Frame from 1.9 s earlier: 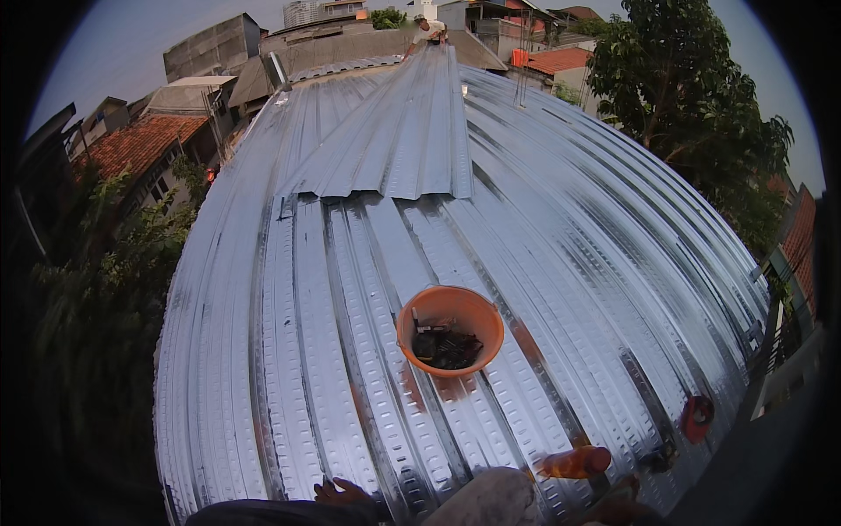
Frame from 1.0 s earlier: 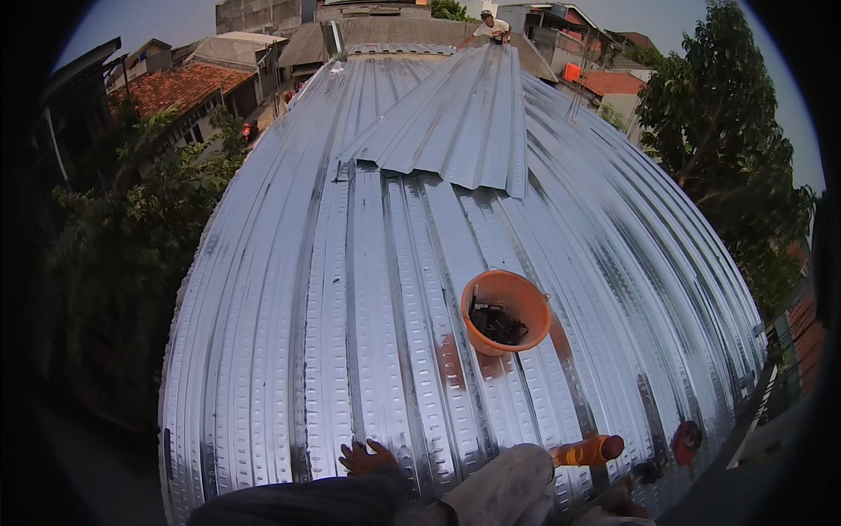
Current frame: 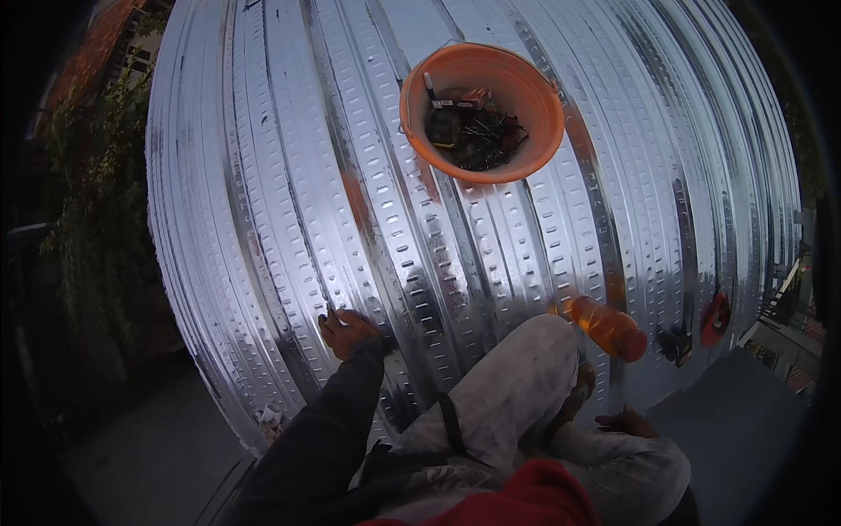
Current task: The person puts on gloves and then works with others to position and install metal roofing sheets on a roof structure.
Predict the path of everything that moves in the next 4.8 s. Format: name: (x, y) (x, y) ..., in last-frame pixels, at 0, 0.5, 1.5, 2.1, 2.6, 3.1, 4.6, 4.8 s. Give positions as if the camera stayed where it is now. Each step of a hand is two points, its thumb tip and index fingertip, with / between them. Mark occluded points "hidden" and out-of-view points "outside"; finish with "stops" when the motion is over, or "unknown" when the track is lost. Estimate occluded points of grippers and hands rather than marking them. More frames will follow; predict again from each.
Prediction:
right hand: (624, 408)/(608, 424) (686, 459)/(685, 441) outside (797, 187)/(782, 195) unknown

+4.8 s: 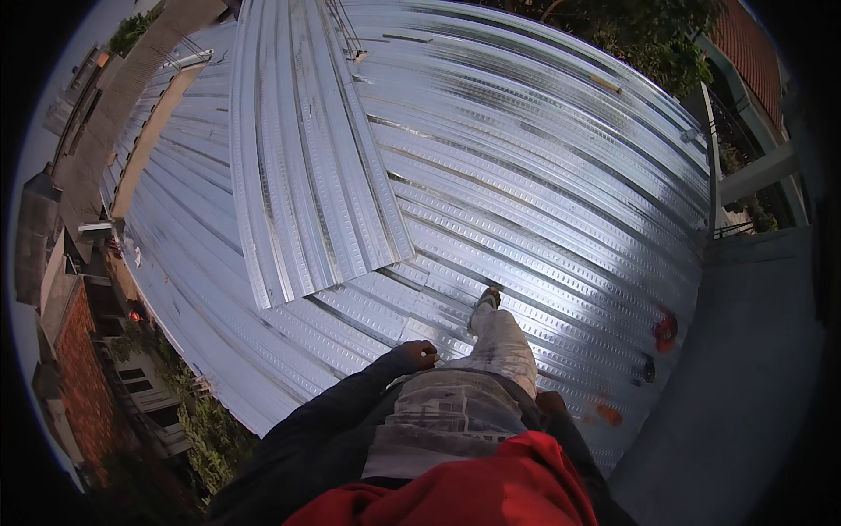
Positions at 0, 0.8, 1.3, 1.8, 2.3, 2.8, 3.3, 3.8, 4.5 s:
left hand: (437, 360)/(432, 358) (425, 180)/(418, 176) (561, 256)/(556, 255) (442, 451)/(444, 451) (539, 395)/(537, 379) (503, 398)/(508, 392) (495, 445)/(504, 449) (516, 504)/(516, 497) (539, 505)/(542, 498)
right hand: (530, 395)/(535, 397) (563, 353)/(571, 343) (597, 286)/(599, 283) (606, 167)/(608, 173) (481, 333)/(472, 327) (419, 290)/(419, 282) (382, 443)/(383, 436) (445, 514)/(441, 506) outside

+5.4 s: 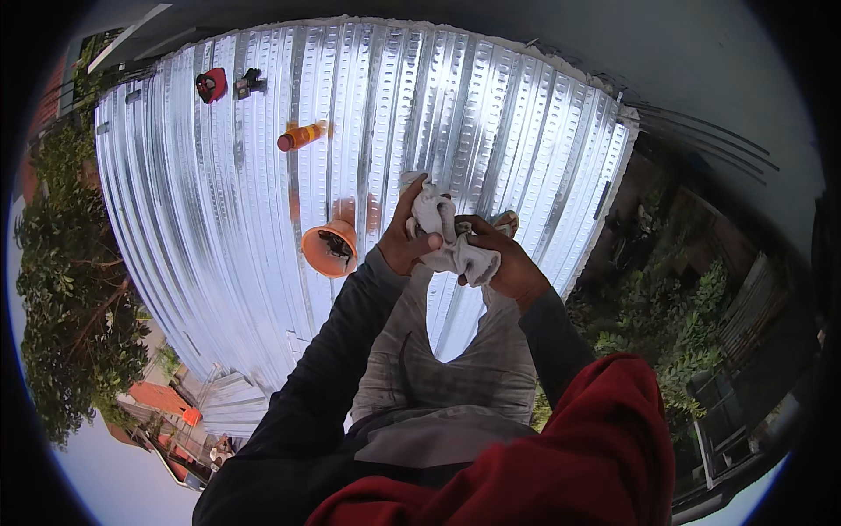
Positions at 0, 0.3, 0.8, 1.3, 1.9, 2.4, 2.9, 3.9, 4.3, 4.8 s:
white dotted work glove: (467, 256) (427, 223) (315, 30) (302, 105) (400, 197) (332, 227) (285, 223) (223, 217) (174, 211) hidden
white dotted work glove: (431, 217) (361, 164) (223, 269) (345, 170) (433, 221) (377, 243) hidden hidden hidden hidden
left hand: (432, 234)/(417, 185) (279, 212)/(285, 188) (178, 318)/(181, 298) (210, 313)/(208, 237) (370, 312)/(387, 289) (289, 355)/(319, 329) (287, 348)/(306, 338) (148, 281)/(159, 279) (117, 278)/(125, 275) (105, 280)/(113, 275)
right hand: (486, 223)/(467, 208) (382, 321)/(382, 233) (37, 228)/(93, 204) (160, 314)/(165, 263) (375, 333)/(379, 298) (295, 363)/(297, 348) (295, 329)/(300, 320) (169, 270)/(175, 265) (126, 272)/(137, 273) (86, 305)/(93, 304)

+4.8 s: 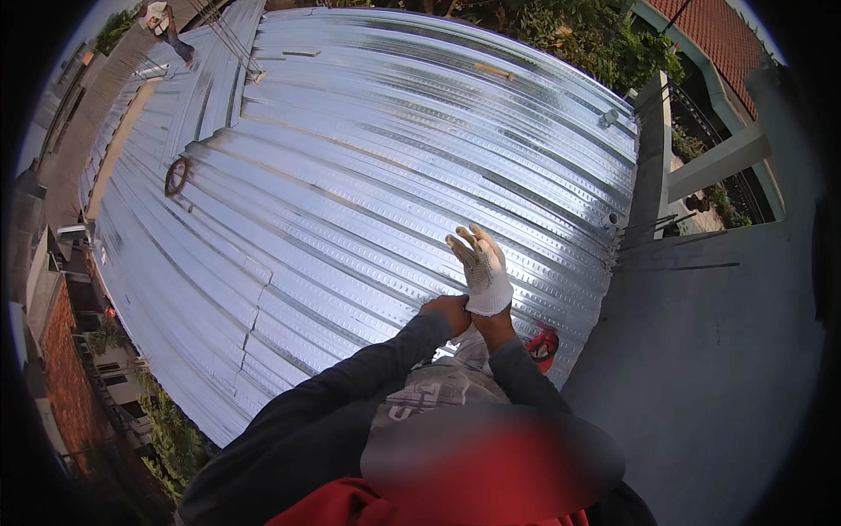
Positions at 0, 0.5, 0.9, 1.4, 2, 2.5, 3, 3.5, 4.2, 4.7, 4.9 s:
left hand: (478, 311)/(470, 310) (502, 217)/(484, 230) (508, 191)/(497, 197) (430, 116)/(420, 120) (383, 99)/(377, 109) (376, 46)/(377, 43) outside outside (365, 25)/(357, 39) (327, 5)/(332, 12) (333, 4)/(338, 12)
right hand: (489, 248)/(475, 229) (466, 186)/(458, 198) (465, 186)/(462, 175) (425, 167)/(426, 162) (383, 134)/(374, 134) (339, 63)/(334, 67) outside outside outside/(331, 11) (348, 2)/(345, 7) outside

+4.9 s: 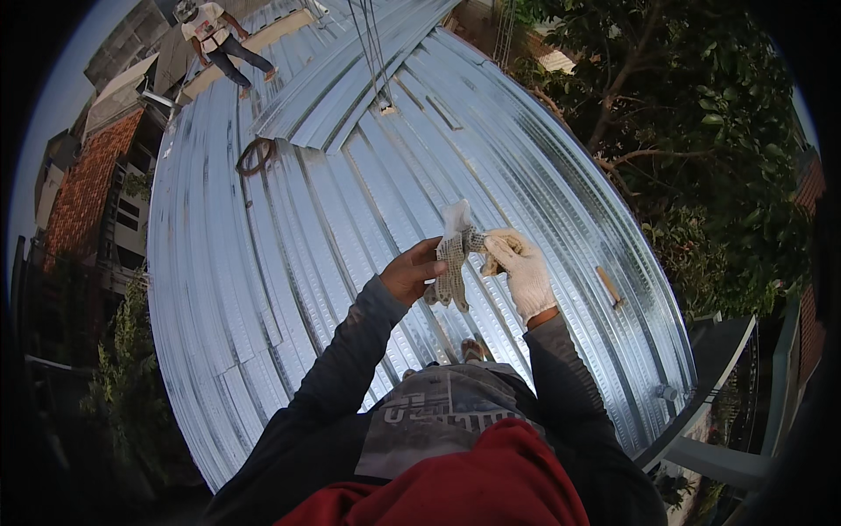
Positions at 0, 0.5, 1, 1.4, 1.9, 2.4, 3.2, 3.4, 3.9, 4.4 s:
white dotted work glove: (455, 254) (432, 267) (424, 316) (404, 276) (409, 249) (432, 329) (396, 292) (363, 267) hidden hidden
left hand: (443, 259)/(453, 246) (411, 257)/(401, 253) (413, 304)/(410, 296) (366, 286)/(373, 282) (386, 256)/(383, 246) (433, 347)/(433, 337) (392, 266)/(413, 265) (348, 248)/(383, 270) (326, 265)/(379, 257) (318, 249)/(358, 231)
right hand: (489, 243)/(484, 240) (492, 254)/(491, 252) (448, 306)/(439, 303) (453, 248)/(446, 251) (425, 254)/(429, 244) (424, 323)/(428, 320) (395, 332)/(400, 324) (368, 310)/(381, 307) (352, 327)/(360, 319) (355, 306)/(369, 305)

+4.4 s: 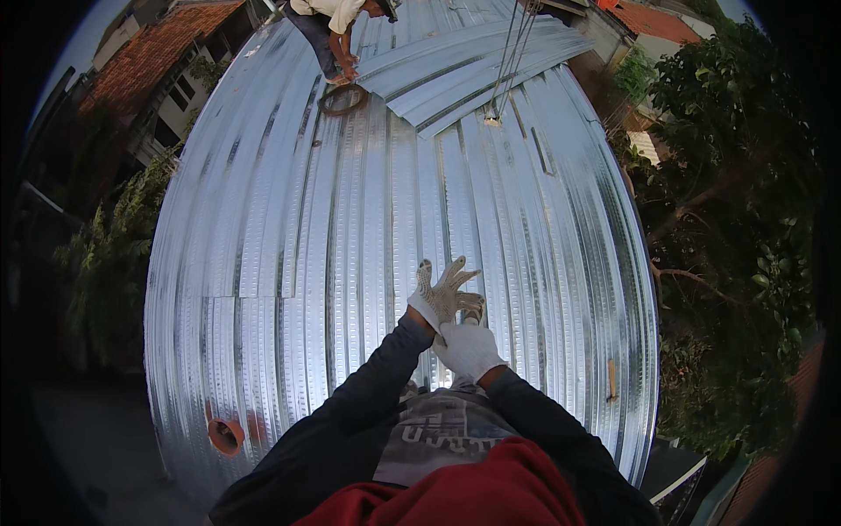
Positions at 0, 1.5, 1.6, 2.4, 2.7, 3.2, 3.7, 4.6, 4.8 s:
corrugated metal roofing sheet: (467, 68) (467, 68) (467, 68) (467, 68) (467, 68) (467, 68) (467, 68) outside (432, 1)
left hand: (422, 261)/(467, 260) (450, 3)/(448, 3) (452, 14)/(451, 12) (443, 64)/(438, 68) (430, 49)/(420, 51) (394, 18)/(385, 21) (381, 7)/(377, 13) outside outside/(343, 5)
right hand: (439, 338)/(450, 341) (442, 12)/(444, 9) (439, 6)/(441, 2) (439, 35)/(441, 38) (422, 20)/(420, 20) (388, 4)/(391, 6) outside outside outside/(402, 7)

